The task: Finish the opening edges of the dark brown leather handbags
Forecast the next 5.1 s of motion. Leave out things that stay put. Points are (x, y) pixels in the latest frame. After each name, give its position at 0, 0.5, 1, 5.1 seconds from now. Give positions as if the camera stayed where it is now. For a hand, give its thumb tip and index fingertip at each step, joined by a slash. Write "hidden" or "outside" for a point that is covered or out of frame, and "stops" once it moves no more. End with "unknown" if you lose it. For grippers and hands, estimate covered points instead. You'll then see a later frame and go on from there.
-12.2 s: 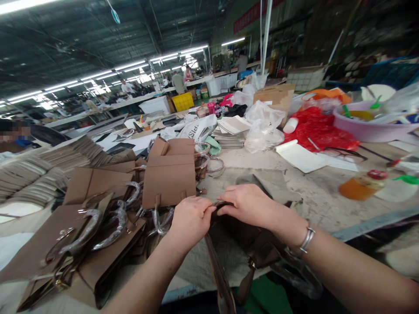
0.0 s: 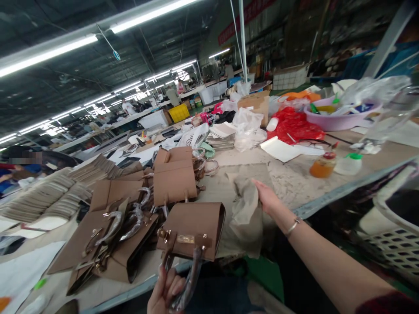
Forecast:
dark brown leather handbag: (192, 230) (192, 226) (193, 221) hidden
grey-green cloth: (245, 214) (234, 211) (233, 255) (247, 189)
right hand: (257, 179)/(249, 184) (249, 189)/(245, 191) (239, 207)/(235, 217) (189, 225)/(190, 194)

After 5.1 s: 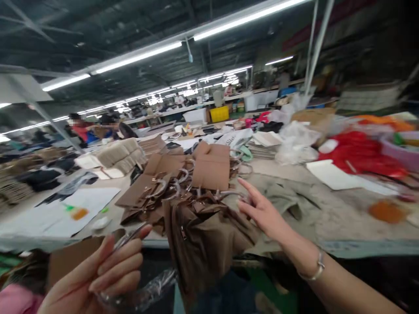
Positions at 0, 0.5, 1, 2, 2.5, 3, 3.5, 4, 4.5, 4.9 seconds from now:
dark brown leather handbag: (206, 240) (254, 233) (236, 207) (233, 213) (232, 211) (233, 212) (233, 212) (234, 211) stops
right hand: (240, 202)/(240, 181) (290, 188)/(287, 186) (272, 250)/(259, 238) (228, 201)/(224, 200) (232, 198)/(232, 198) (230, 191)/(232, 193) (230, 190)/(232, 192) (230, 191)/(233, 192) (237, 184)/(238, 184) (237, 183)/(237, 185)

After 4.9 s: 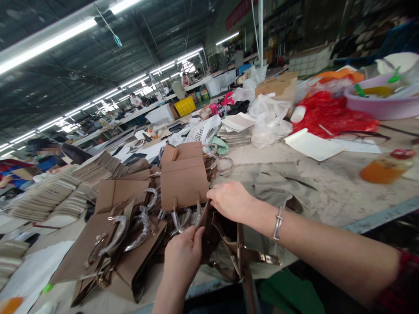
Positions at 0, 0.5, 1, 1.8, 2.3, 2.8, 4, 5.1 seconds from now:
dark brown leather handbag: (223, 242) (218, 242) (221, 238) (226, 238) (222, 242) (221, 242) (219, 235) (228, 255)
left hand: (200, 229)/(201, 239) (207, 212)/(209, 212) (204, 206)/(203, 212) (213, 205)/(212, 202) (211, 204)/(211, 207) (213, 204)/(211, 209) (215, 199)/(210, 208) (231, 241)/(224, 234)
right hand: (214, 200)/(215, 202) (214, 199)/(215, 201) (217, 205)/(211, 185) (243, 219)/(237, 212) (223, 199)/(224, 204) (220, 195)/(222, 200) (252, 283)/(240, 228) (256, 230)/(236, 219)

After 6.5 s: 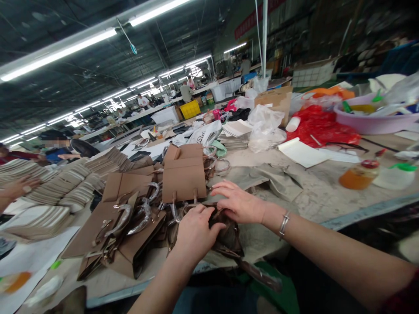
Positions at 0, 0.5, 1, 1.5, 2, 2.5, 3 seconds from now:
left hand: (221, 223)/(215, 213) (218, 220)/(216, 219) (215, 216)/(215, 220) (211, 212)/(208, 216) (210, 209)/(207, 213) (210, 208)/(207, 212) (200, 209)/(200, 213)
right hand: (225, 210)/(221, 212) (225, 211)/(214, 209) (224, 213)/(223, 215) (221, 210)/(214, 194) (219, 209)/(223, 212) (216, 214)/(217, 204) (216, 206)/(223, 210)

